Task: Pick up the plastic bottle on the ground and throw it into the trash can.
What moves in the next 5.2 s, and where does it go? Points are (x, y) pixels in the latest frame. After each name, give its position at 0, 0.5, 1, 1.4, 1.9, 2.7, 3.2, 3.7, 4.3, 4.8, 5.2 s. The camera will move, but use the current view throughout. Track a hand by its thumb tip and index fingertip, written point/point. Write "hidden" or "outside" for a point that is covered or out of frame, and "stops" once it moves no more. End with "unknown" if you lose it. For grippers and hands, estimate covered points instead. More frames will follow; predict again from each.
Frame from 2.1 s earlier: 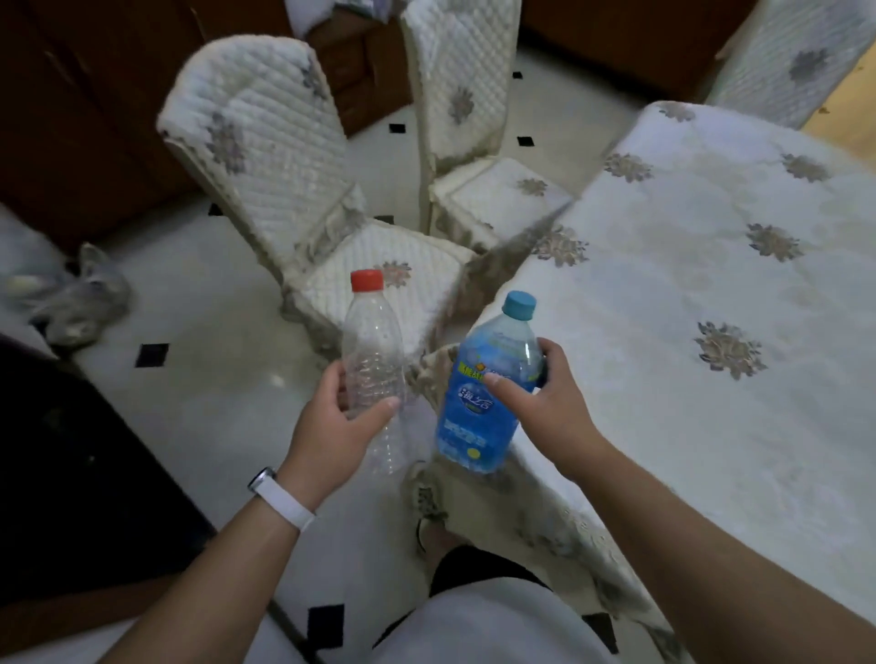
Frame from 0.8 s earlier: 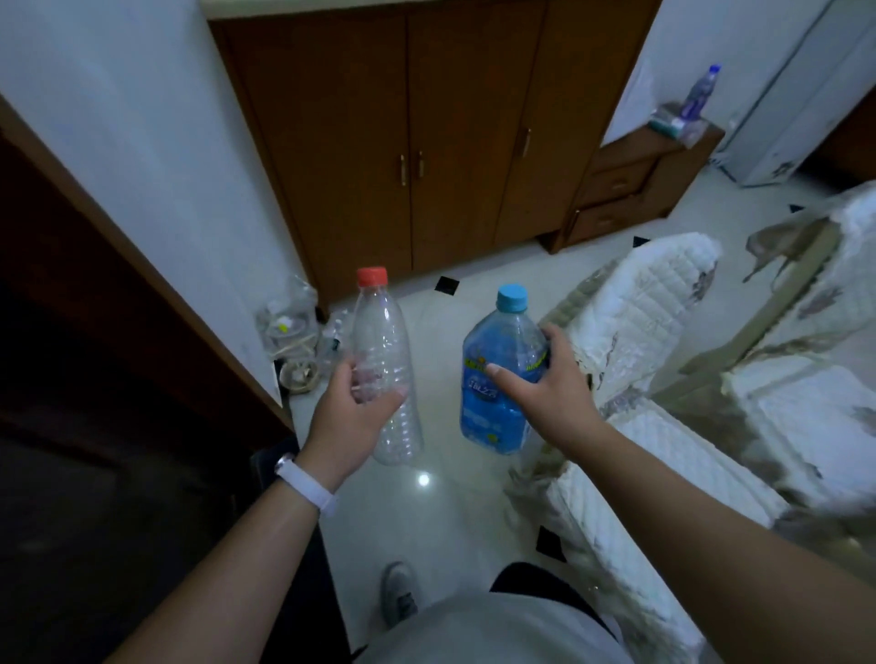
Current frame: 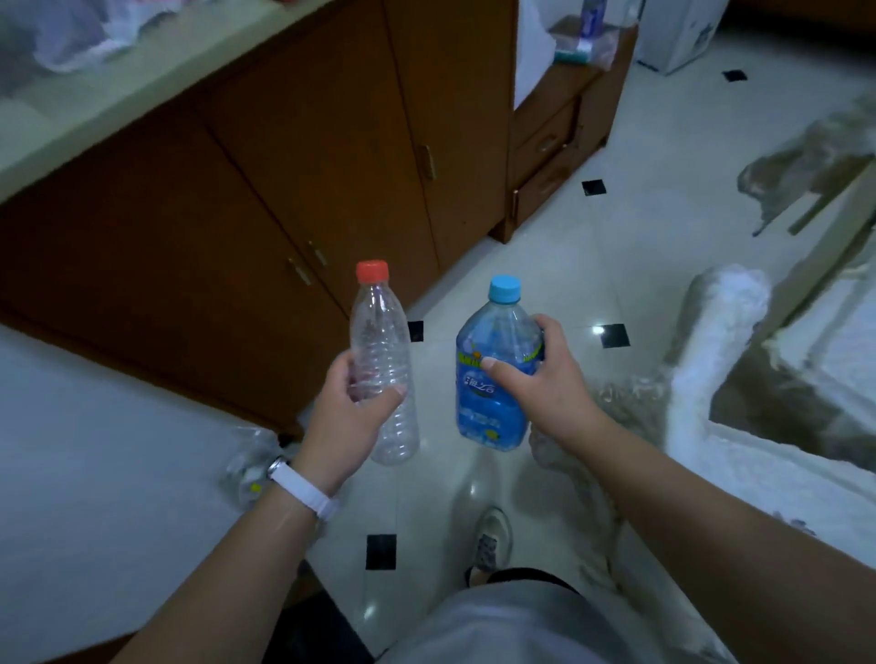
clear plastic bottle with red cap: (383, 361) (509, 205) (540, 95) (594, 45) outside outside outside outside outside outside outside
blue-labelled plastic bottle with blue cap: (497, 367) (592, 241) (604, 119) (648, 68) outside outside outside outside outside outside outside
left hand: (406, 386)/(380, 350) (521, 230)/(511, 203) (539, 102)/(538, 100) (594, 50)/(591, 51) outside outside outside outside outside outside outside
right hand: (483, 362)/(512, 327) (581, 233)/(614, 217) (599, 118)/(633, 96) (647, 56)/(681, 54) outside outside outside outside outside outside outside

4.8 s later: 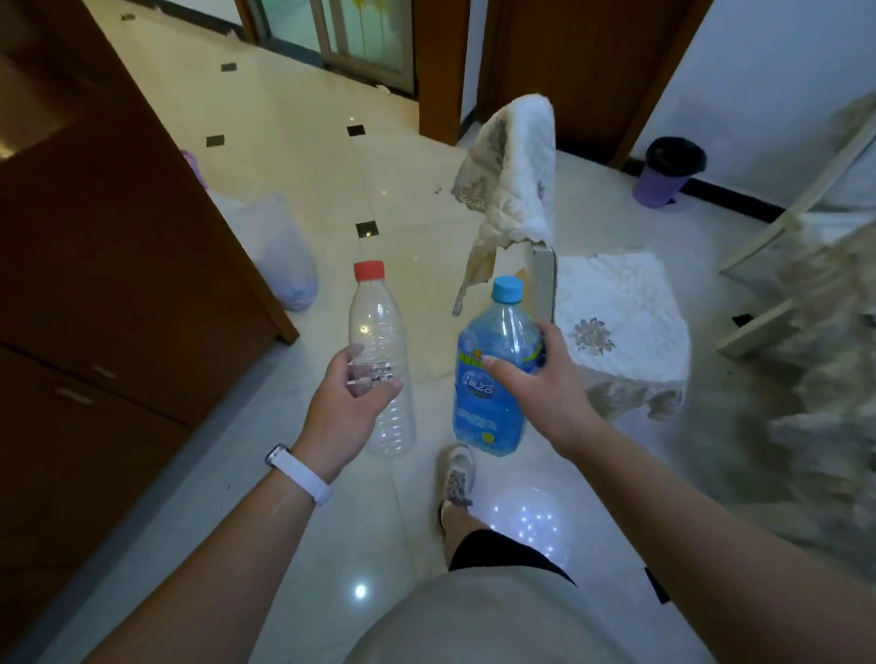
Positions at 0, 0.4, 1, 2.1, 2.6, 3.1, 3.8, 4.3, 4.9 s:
clear plastic bottle with red cap: (379, 357) (382, 191) (402, 91) outside outside outside outside (743, 14) (722, 90)
blue-labelled plastic bottle with blue cap: (495, 370) (462, 206) (463, 95) outside outside outside outside (772, 7) (746, 88)
left hand: (398, 380)/(369, 347) (404, 203)/(374, 193) (410, 102)/(399, 90) outside outside outside outside (739, 16)/(738, 16) (720, 93)/(720, 89)
right hand: (486, 359)/(513, 333) (453, 183)/(476, 163) (456, 79)/(479, 68) outside outside outside outside (761, 20)/(778, 31) (734, 90)/(748, 101)

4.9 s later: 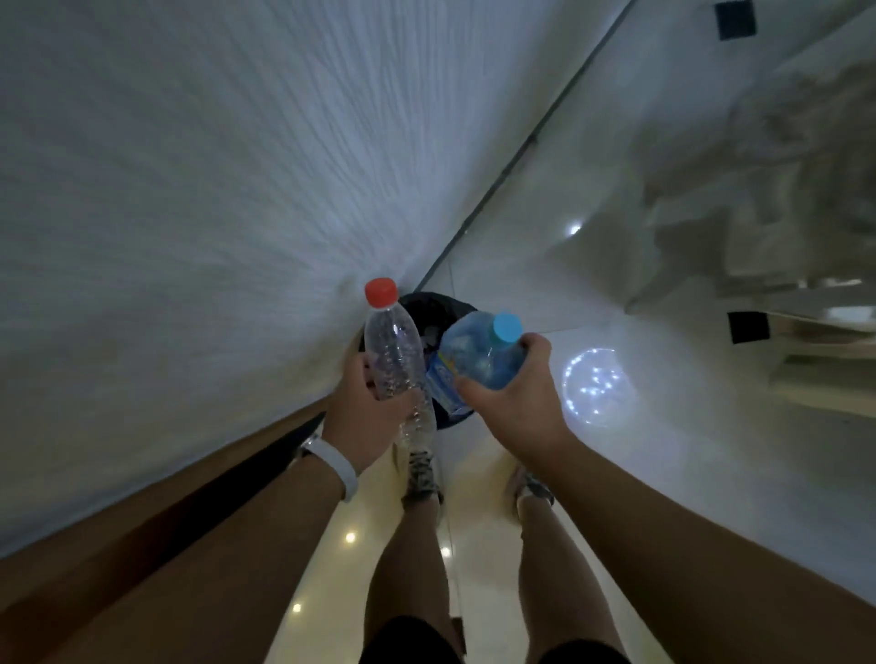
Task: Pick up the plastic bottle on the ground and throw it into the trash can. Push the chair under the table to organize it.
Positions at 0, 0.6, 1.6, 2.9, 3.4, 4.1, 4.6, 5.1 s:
clear plastic bottle with red cap: (398, 363) (419, 346) hidden hidden hidden hidden hidden hidden
blue-labelled plastic bottle with blue cap: (478, 356) (461, 350) (509, 557) hidden hidden hidden hidden hidden
dining chair with white quilted cover: (780, 192) (780, 192) (780, 192) outside outside outside outside outside
left hand: (420, 387)/(386, 359) (425, 371)/(394, 348) (796, 338)/(735, 218) unknown
right hand: (458, 380)/(510, 338) (451, 365)/(483, 340) outside unknown

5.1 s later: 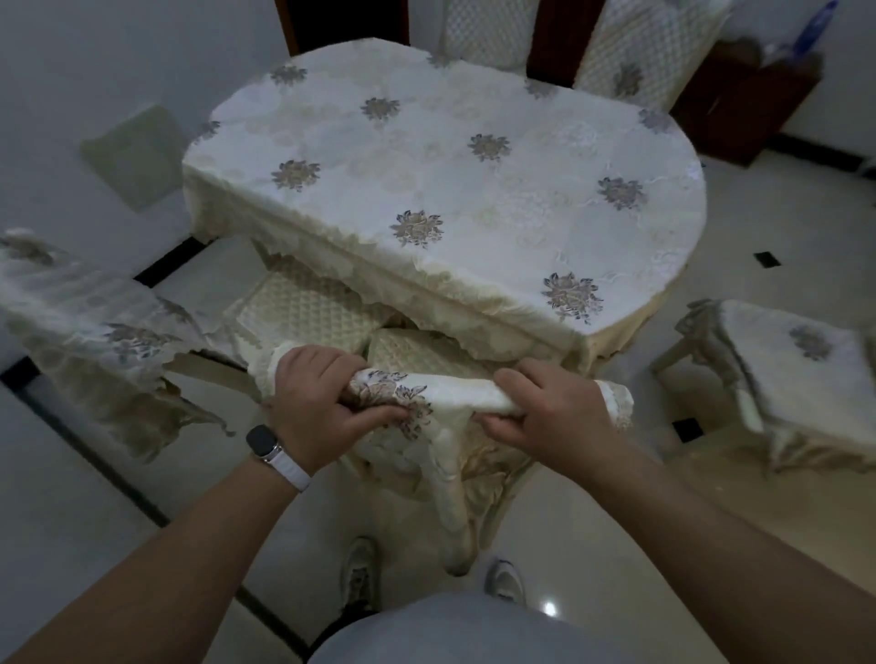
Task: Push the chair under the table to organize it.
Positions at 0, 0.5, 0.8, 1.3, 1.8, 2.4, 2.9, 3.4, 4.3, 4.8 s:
dining chair with white quilted cover: (445, 415) (398, 385) (392, 373) (402, 342) (410, 329) (388, 330) (406, 323) (421, 308) stops
left hand: (406, 400)/(361, 370) (352, 351)/(329, 322) (344, 335)/(332, 305) (361, 292)/(348, 270) (368, 282)/(352, 262) (342, 281)/(338, 262) (361, 280)/(359, 263) (378, 263)/(379, 249) (188, 288)/(186, 262) (20, 318)/(21, 293)
right hand: (479, 404)/(503, 386) (422, 369)/(451, 357) (407, 357)/(437, 349) (416, 309)/(448, 314) (427, 301)/(453, 298) (394, 303)/(426, 304) (410, 292)/(438, 297) (428, 283)/(452, 281) (287, 289)/(304, 260) (100, 309)/(123, 279)

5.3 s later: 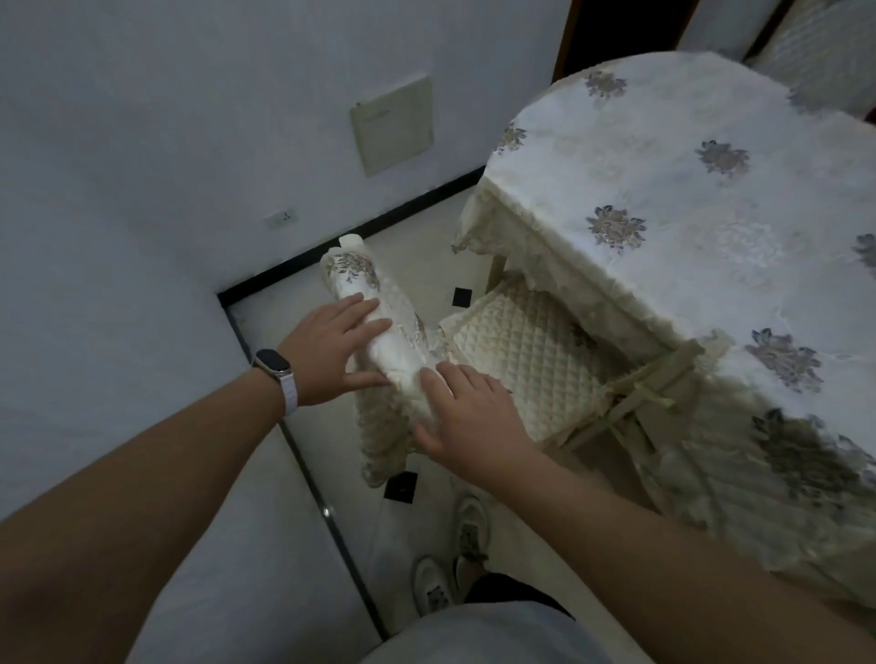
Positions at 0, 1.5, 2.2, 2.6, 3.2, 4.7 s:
dining chair with white quilted cover: (418, 363) (473, 307) (513, 273) (516, 253) (536, 253) (547, 264)
left hand: (389, 374)/(382, 324) (460, 275)/(450, 243) (501, 230)/(502, 205) (501, 208)/(504, 192) (521, 205)/(524, 196) (748, 423)/(780, 400)
right hand: (416, 421)/(429, 379) (481, 298)/(503, 294) (540, 258)/(557, 256) (550, 242)/(563, 238) (566, 247)/(582, 239) (822, 494)/(875, 487)

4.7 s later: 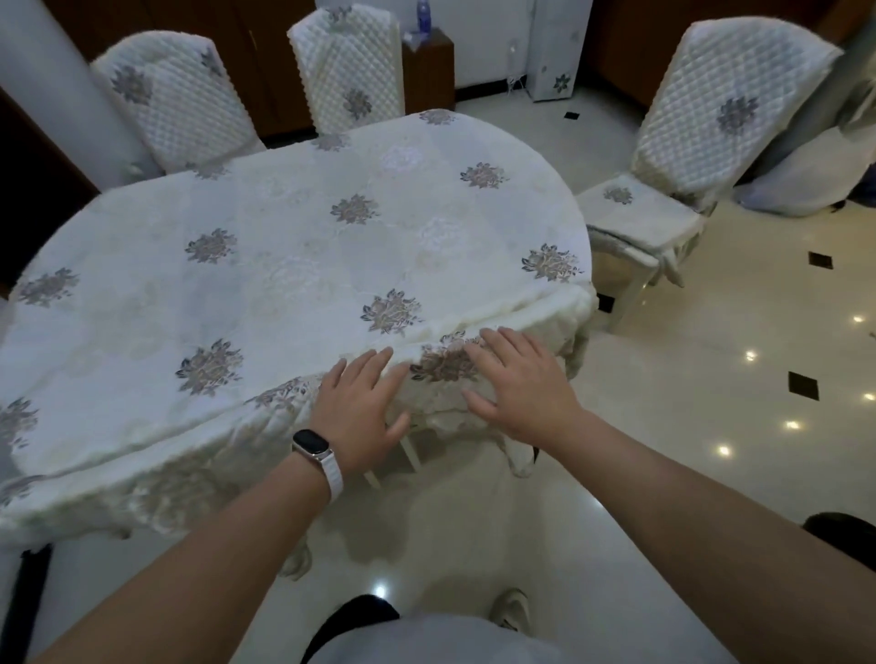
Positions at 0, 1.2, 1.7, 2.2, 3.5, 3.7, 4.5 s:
dining chair with white quilted cover: (452, 376) (481, 361) (481, 361) (471, 369) stops
left hand: (406, 408)/(401, 369) (449, 359)/(428, 349) (442, 360)/(426, 348) (426, 369)/(414, 356) (332, 459)/(306, 444) (205, 554)/(172, 535) outside
right hand: (469, 388)/(475, 350) (507, 341)/(505, 322) (504, 338)/(503, 322) (492, 347)/(494, 329) (391, 415)/(369, 386) (281, 489)/(260, 453) outside

